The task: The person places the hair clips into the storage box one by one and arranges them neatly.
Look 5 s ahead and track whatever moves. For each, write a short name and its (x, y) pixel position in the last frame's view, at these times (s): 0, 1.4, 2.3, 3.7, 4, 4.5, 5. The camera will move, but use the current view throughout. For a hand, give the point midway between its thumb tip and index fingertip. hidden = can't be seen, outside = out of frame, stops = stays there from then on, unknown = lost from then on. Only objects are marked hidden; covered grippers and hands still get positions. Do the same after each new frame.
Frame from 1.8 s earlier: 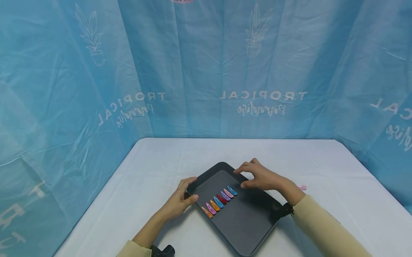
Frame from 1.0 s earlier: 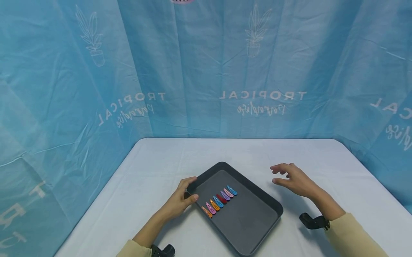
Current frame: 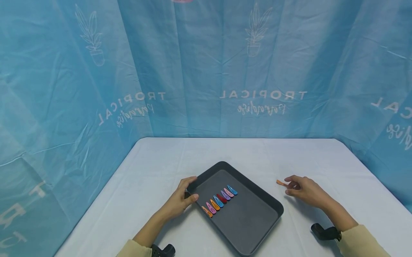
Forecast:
orange hair clip: (282, 183) (282, 184) (282, 185) (251, 173) (244, 175) (238, 181) (236, 187)
right hand: (279, 187) (277, 182) (275, 183) (244, 172) (237, 174) (232, 180) (229, 185)

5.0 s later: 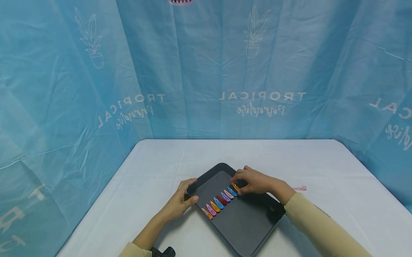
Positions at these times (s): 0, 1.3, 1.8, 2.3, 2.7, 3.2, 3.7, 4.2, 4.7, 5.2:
right hand: (229, 187) (228, 190) (231, 184) (242, 173) (256, 169) (275, 173) (286, 181) (291, 186) stops

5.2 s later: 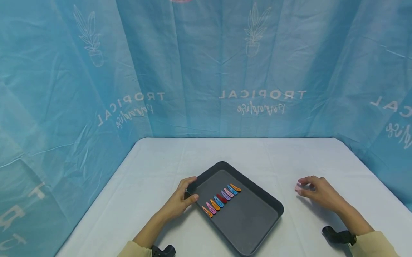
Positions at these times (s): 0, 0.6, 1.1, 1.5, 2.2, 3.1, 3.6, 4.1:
light pink hair clip: (299, 187) (297, 187) (296, 186) (292, 183) (274, 171) (245, 171) (239, 178) hidden
right hand: (291, 187) (292, 185) (291, 186) (286, 182) (267, 171) (238, 170) (233, 177) unknown

